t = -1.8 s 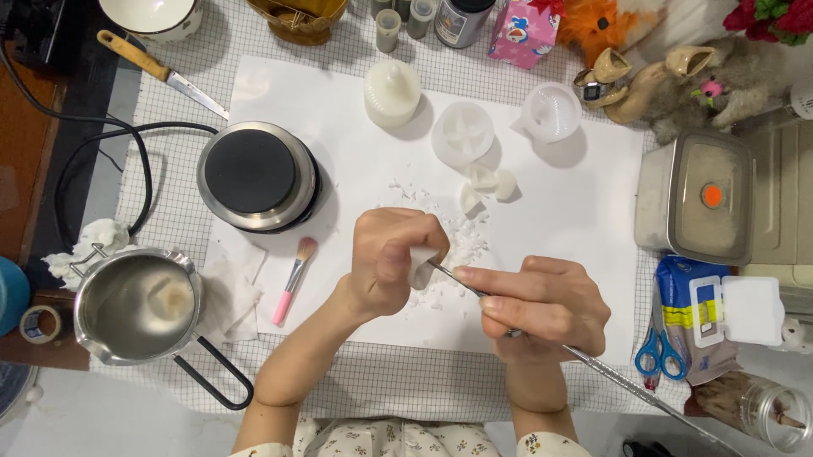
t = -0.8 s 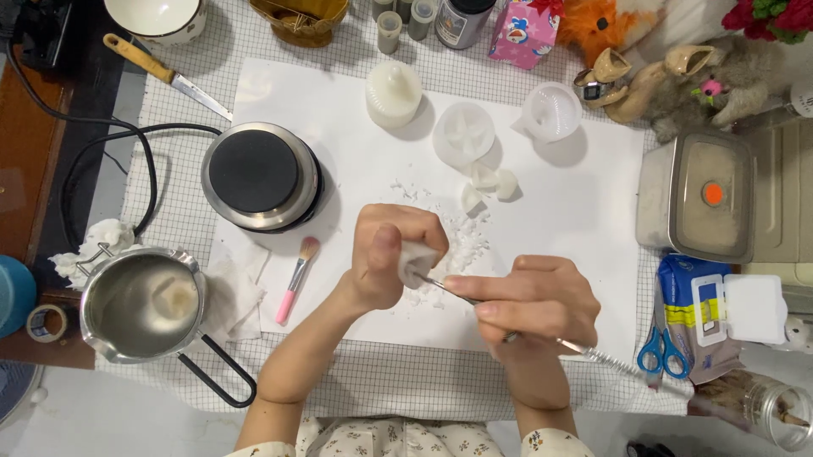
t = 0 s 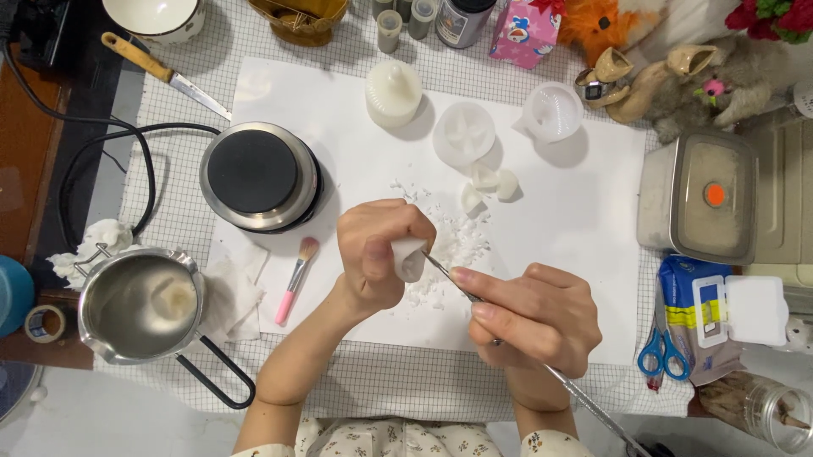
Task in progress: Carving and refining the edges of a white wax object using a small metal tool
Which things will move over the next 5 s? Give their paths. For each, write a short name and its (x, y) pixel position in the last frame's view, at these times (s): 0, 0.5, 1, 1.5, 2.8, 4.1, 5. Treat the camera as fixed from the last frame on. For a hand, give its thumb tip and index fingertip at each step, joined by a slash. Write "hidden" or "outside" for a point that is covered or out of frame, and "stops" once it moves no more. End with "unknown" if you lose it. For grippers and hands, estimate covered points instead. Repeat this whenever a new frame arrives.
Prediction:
white wax wedge: (408, 258) (411, 267) (416, 277) (418, 282) (424, 268) (421, 237) (433, 250)
metal carving tool: (531, 355) (558, 338) (571, 340) (573, 339) (590, 315) (637, 321) (617, 344)
left hand: (380, 239)/(419, 258) (373, 246)/(428, 274) (377, 262)/(432, 283) (378, 262)/(435, 292) (416, 223)/(434, 280) (478, 260)/(440, 233) (426, 212)/(452, 230)
right hand: (488, 295)/(486, 309) (476, 320)/(477, 302) (481, 331)/(480, 311) (485, 337)/(481, 316) (509, 319)/(500, 299) (552, 293)/(538, 280) (539, 336)/(533, 304)

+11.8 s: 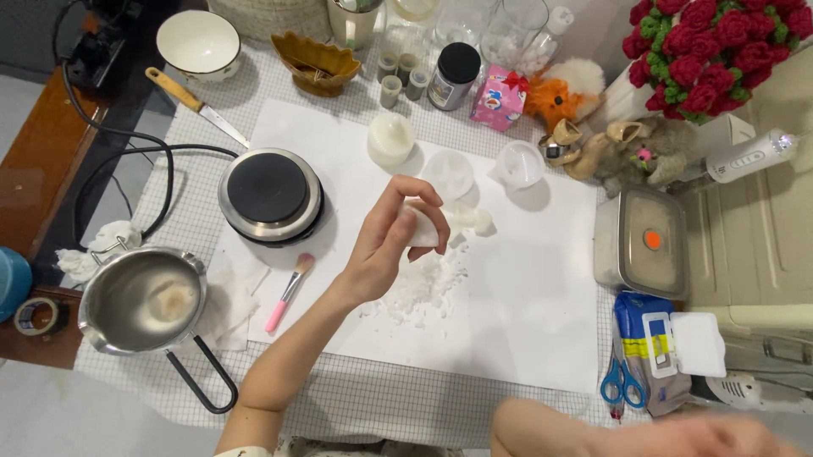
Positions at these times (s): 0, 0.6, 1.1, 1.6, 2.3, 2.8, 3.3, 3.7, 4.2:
metal carving tool: hidden (532, 316) (560, 312) (563, 319) (530, 314) (508, 318) (493, 328) (494, 328) (502, 314)
left hand: (410, 212)/(438, 204) (465, 293)/(448, 216) (460, 255)/(444, 216) (454, 259)/(448, 220) (462, 300)/(451, 221) (459, 301)/(443, 221) (458, 298)/(438, 225) (458, 295)/(435, 233) (461, 266)/(438, 230)
right hand: outside (558, 347)/(535, 318) (581, 342)/(570, 314) (585, 347)/(573, 319) (549, 345)/(533, 321) (524, 353)/(511, 326) (507, 369)/(504, 339) (505, 375)/(499, 340) (500, 335)/(496, 308)

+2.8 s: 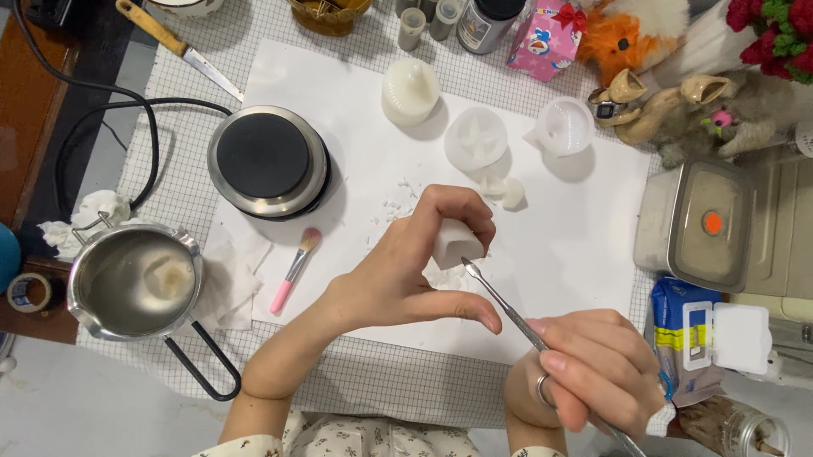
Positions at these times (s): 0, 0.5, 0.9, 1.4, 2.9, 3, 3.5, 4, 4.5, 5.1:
white wax wedge: (456, 245) (448, 251) (451, 252) (457, 243) (453, 230) (456, 227) (452, 229) (449, 232) (451, 234) (454, 239)
metal carving tool: (554, 359) (533, 366) (532, 362) (545, 347) (538, 334) (538, 333) (593, 361) (558, 349) (543, 353) (544, 341)
left hand: (493, 330)/(477, 224) (491, 325)/(471, 231) (491, 319)/(466, 239) (496, 284)/(470, 235) (484, 266)/(460, 221) (485, 261)/(462, 217) (493, 286)/(450, 220) (488, 282)/(456, 220) (489, 278)/(457, 227) (488, 271)/(470, 233)
right hand: (577, 419)/(555, 364) (551, 429)/(545, 379) (545, 429)/(538, 375) (542, 377)/(536, 335) (534, 352)/(527, 314) (532, 346)/(526, 311) (598, 381)/(577, 348) (540, 361)/(528, 324) (535, 375)/(521, 325) (519, 364)/(510, 311)

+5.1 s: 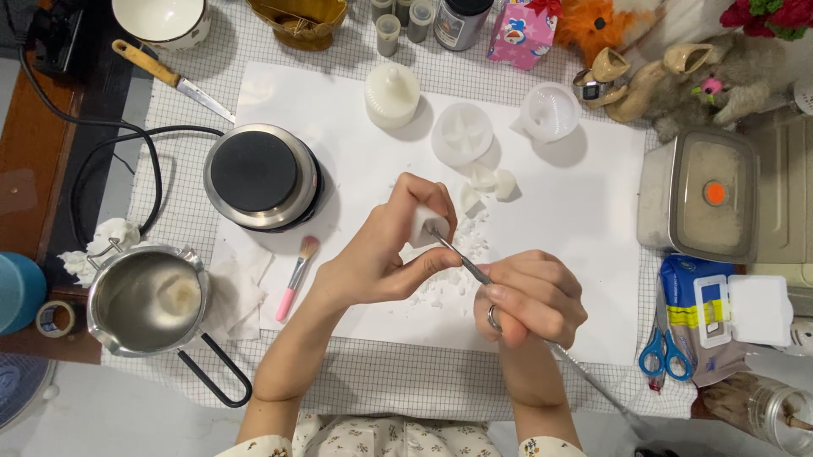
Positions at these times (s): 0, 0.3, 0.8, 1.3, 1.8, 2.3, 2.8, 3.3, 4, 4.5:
white wax wedge: (428, 227) (436, 228) (418, 218) (422, 234) (415, 234) (424, 234) (415, 240) (421, 244) (425, 239) (417, 235)
metal carving tool: (527, 320) (557, 312) (554, 317) (530, 337) (550, 334) (523, 336) (568, 342) (551, 332) (529, 333) (523, 342)
left hand: (464, 255)/(443, 220) (475, 251)/(457, 225) (469, 260)/(427, 203) (461, 281)/(424, 220) (455, 281)/(414, 221) (458, 278)/(424, 222) (453, 276)/(415, 229) (456, 299)/(430, 235) (457, 270)/(426, 231) (455, 302)/(415, 220)
right hand: (503, 343)/(494, 294) (516, 327)/(500, 279) (525, 344)/(514, 295) (526, 368)/(516, 324) (556, 359)/(542, 323) (517, 355)/(516, 322) (596, 377)/(577, 339) (558, 364)/(536, 319) (525, 358)/(512, 319) (532, 388)/(521, 337)

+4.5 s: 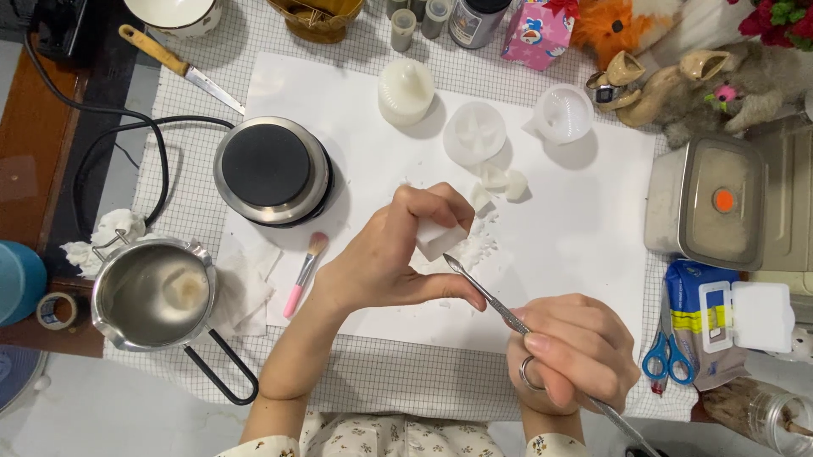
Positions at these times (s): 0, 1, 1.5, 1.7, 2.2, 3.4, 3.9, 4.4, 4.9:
white wax wedge: (440, 239) (449, 245) (439, 238) (441, 241) (451, 237) (446, 249) (435, 225) stops
metal carving tool: (546, 350) (552, 344) (541, 349) (539, 348) (540, 343) (585, 302) (546, 333) (526, 340) (527, 337)
left hand: (476, 308)/(439, 224) (483, 282)/(452, 236) (476, 313)/(439, 228) (477, 305)/(443, 230) (485, 289)/(453, 230) (488, 280)/(461, 242) (473, 292)/(432, 215) (471, 292)/(429, 222) (470, 284)/(428, 217)
right hand: (558, 397)/(542, 344) (547, 370)/(535, 327) (555, 393)/(540, 343) (552, 391)/(534, 340) (542, 363)/(533, 330) (597, 328)/(566, 304) (541, 352)/(525, 316) (516, 373)/(507, 332) (509, 366)/(504, 319)

